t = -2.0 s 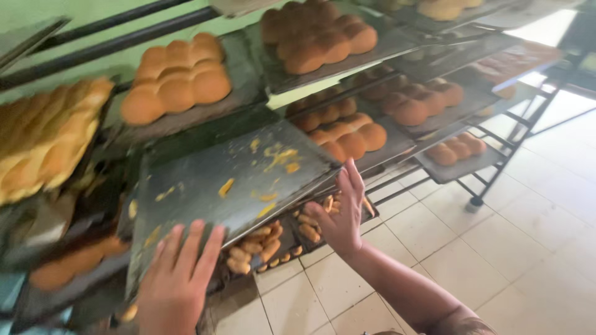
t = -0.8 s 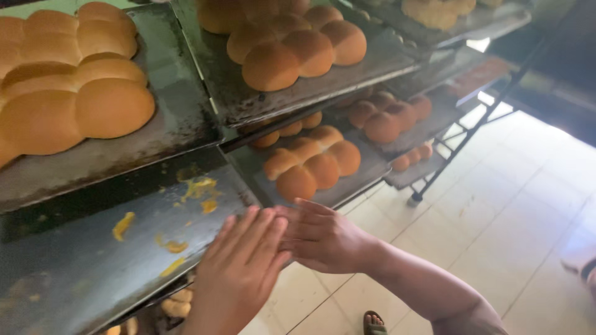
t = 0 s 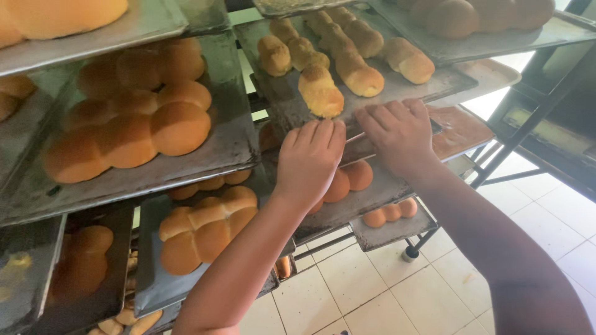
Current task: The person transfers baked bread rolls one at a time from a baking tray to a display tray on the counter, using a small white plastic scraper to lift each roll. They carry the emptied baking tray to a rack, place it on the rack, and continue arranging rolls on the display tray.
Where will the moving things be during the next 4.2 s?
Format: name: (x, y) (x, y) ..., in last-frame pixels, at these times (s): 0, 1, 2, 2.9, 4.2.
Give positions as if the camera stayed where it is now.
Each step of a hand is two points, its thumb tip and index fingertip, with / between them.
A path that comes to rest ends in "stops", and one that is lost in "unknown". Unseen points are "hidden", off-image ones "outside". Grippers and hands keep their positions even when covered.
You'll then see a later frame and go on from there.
metal baking tray of oblong rolls: (349, 70) (357, 96) (425, 238) outside hidden
golden oblong bread roll: (274, 56) (275, 71) (300, 160) outside hidden
pale oblong bread roll: (307, 54) (310, 71) (357, 168) outside hidden
golden oblong bread roll: (408, 60) (422, 76) (535, 222) hidden hidden
left hand: (336, 142)/(338, 123) (299, 161)/(290, 124) outside/(301, 245) outside outside
right hand: (370, 132)/(360, 110) (468, 88)/(468, 62) (584, 217)/(564, 218) unknown

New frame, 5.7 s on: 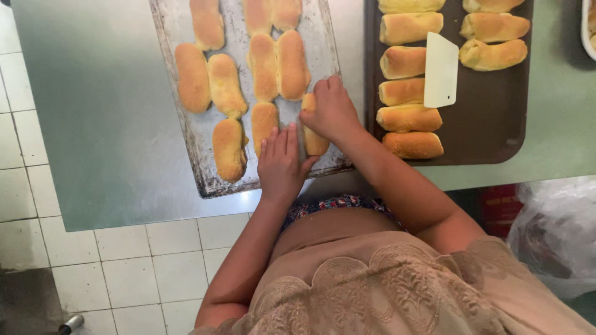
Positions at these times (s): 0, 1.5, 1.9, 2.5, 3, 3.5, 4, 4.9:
metal baking tray of oblong rolls: (253, 84) (253, 84) (254, 93) (227, 103) (226, 113) (222, 120) (223, 118) (230, 121)
white plastic scraper: (441, 71) (366, 155) (327, 179) (339, 116) (311, 77) (297, 65) (276, 67) (275, 40)
golden oblong bread roll: (192, 77) hidden (181, 78) (203, 158) (201, 171) stops
pale oblong bread roll: (226, 86) (226, 86) (218, 87) (221, 135) (212, 144) stops
golden oblong bread roll: (315, 126) (315, 126) (313, 128) (295, 77) (273, 71) stops
left hand: (319, 159)/(293, 123) (233, 26)/(232, 5) outside (147, 76)/(130, 68) (148, 35)/(96, 19) (160, 49)/(109, 36) (159, 44)/(110, 35) (162, 40)/(111, 29)
right hand: (300, 114)/(316, 91) (381, 154)/(403, 129) (341, 185)/(367, 172) (355, 122)/(378, 98) (326, 62)/(334, 47) (318, 42)/(323, 32) (294, 40)/(297, 35) (268, 25)/(265, 20)

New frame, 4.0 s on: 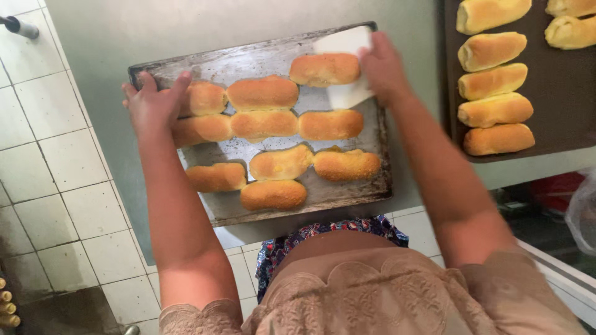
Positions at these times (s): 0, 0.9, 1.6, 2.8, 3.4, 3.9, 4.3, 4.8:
metal baking tray of oblong rolls: (263, 126) (271, 128) (274, 135) (270, 126) (269, 125) (287, 119) (290, 117) (279, 117)
white plastic scraper: (345, 65) (343, 33) (387, 27) (381, 111) (353, 115) (356, 108) (365, 93) (451, 155)
golden oblong bread roll: (325, 69) (331, 70) (340, 86) (331, 77) (324, 75) (325, 71) (327, 68) (329, 76)
left hand: (200, 58)/(139, 54) (205, 52)/(140, 47) (202, 51)/(141, 39) (186, 134)/(155, 130) (188, 133)/(149, 128) (202, 130)/(159, 126) (205, 129)/(160, 123) (191, 151)/(161, 134)
right hand: (355, 29)/(355, 22) (322, 16)/(315, 10) (408, 21)/(412, 3) (397, 86)/(404, 80) (378, 102)/(375, 95) (368, 87)/(365, 80) (377, 77)/(378, 73) (472, 140)/(479, 130)

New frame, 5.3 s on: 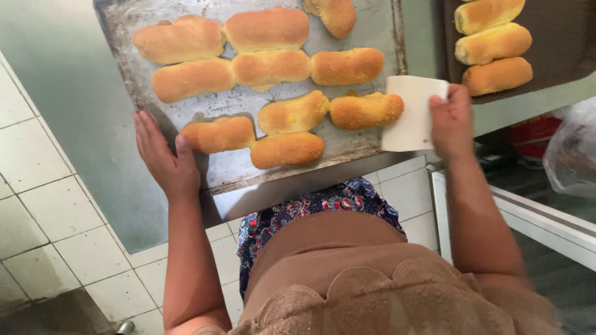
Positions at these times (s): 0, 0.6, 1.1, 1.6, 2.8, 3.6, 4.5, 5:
metal baking tray of oblong rolls: (261, 79) (267, 78) (263, 61) (263, 56) (278, 52) (276, 41) (302, 42) (273, 56)
white plastic scraper: (413, 114) (389, 116) (368, 102) (362, 103) (352, 99) (352, 57) (367, 41) (400, 78)
golden oblong bread roll: (287, 150) (287, 150) (287, 150) (287, 150) (324, 100) (340, 62) (354, 58) (343, 19)
pale oblong bread roll: (293, 113) (293, 113) (293, 113) (293, 113) (305, 63) (319, 32) (334, 27) (303, 11)
golden oblong bread roll: (332, 13) (332, 13) (332, 13) hidden hidden hidden hidden outside
left hand: (184, 127)/(139, 103) (187, 123)/(134, 101) (202, 119)/(138, 100) (209, 115)/(143, 98) (198, 90)/(150, 68) (172, 13)/outside (186, 35)/outside (214, 127)/(170, 86)
right hand: (437, 94)/(440, 90) (404, 123)/(407, 98) (387, 103)/(398, 79) (380, 95)/(385, 80) (368, 94)/(369, 82) (370, 52)/(366, 40) (381, 34)/(378, 25) (424, 73)/(423, 64)

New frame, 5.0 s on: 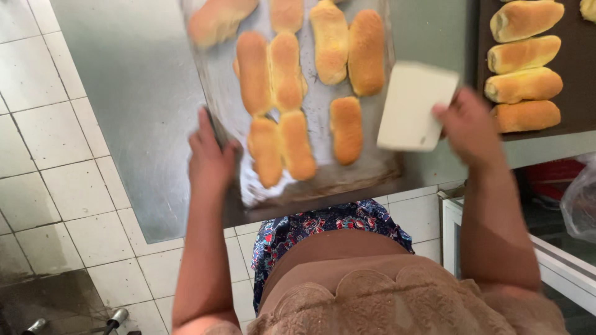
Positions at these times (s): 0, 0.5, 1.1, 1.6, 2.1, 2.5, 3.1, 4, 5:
metal baking tray of oblong rolls: (298, 79) (272, 84) (276, 83) (291, 82) (277, 103) (264, 102) (249, 100) (246, 108) (243, 106)
white plastic scraper: (417, 107) (408, 115) (387, 105) (440, 117) (429, 94) (422, 85) (389, 86) (350, 137) (315, 142)
golden oblong bread roll: (367, 52) (347, 40) (350, 39) (317, 15) (249, 39) (228, 34) stops
pale oblong bread roll: (330, 42) (306, 44) (309, 43) (280, 32) (252, 83) (233, 78) stops
golden oblong bread roll: (222, 19) (201, 59) (204, 56) (225, 123) (261, 180) (238, 183) stops
left hand: (237, 140)/(203, 100) (250, 195)/(234, 128) (253, 190)/(234, 125) (320, 187)/(283, 144) (207, 142)/(154, 122) (197, 156)/(140, 130) (184, 157)/(122, 124) (185, 155)/(122, 126) (202, 153)/(133, 126)
right hand: (440, 104)/(440, 96) (414, 109)/(420, 98) (385, 98)/(386, 89) (454, 109)/(465, 93) (448, 90)/(453, 75) (436, 77)/(437, 69) (415, 69)/(418, 65) (369, 139)/(373, 116) (333, 165)/(333, 143)

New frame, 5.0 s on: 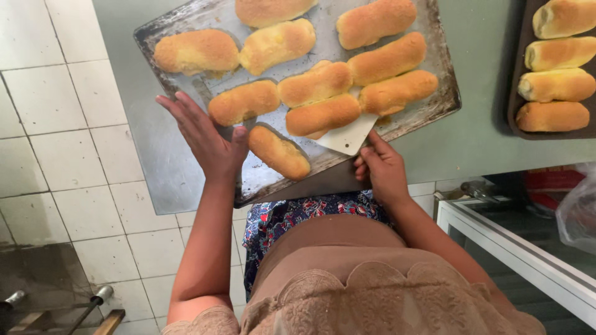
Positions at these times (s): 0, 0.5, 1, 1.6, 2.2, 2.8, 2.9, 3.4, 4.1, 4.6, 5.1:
metal baking tray of oblong rolls: (298, 79) (304, 78) (303, 77) (302, 76) (314, 76) (304, 79) stops
white plastic scraper: (347, 126) (358, 128) (325, 137) (367, 153) outside outside stops
golden oblong bread roll: (275, 8) (275, 8) (275, 8) (275, 8) (275, 8) (275, 8) (275, 8) outside outside (595, 52) outside
pale oblong bread roll: (277, 46) (277, 46) (277, 46) (277, 46) (277, 46) (277, 46) (277, 46) (298, 20) (272, 34) outside (550, 43)
left hand: (244, 125)/(177, 93) (165, 25)/(143, 1) unknown
right hand: (363, 150)/(363, 128) (365, 144)/(368, 138) (327, 140)/(332, 139) (389, 172)/(386, 167) outside (295, 14)/outside (300, 11)/outside (339, 8)/outside outside outside outside

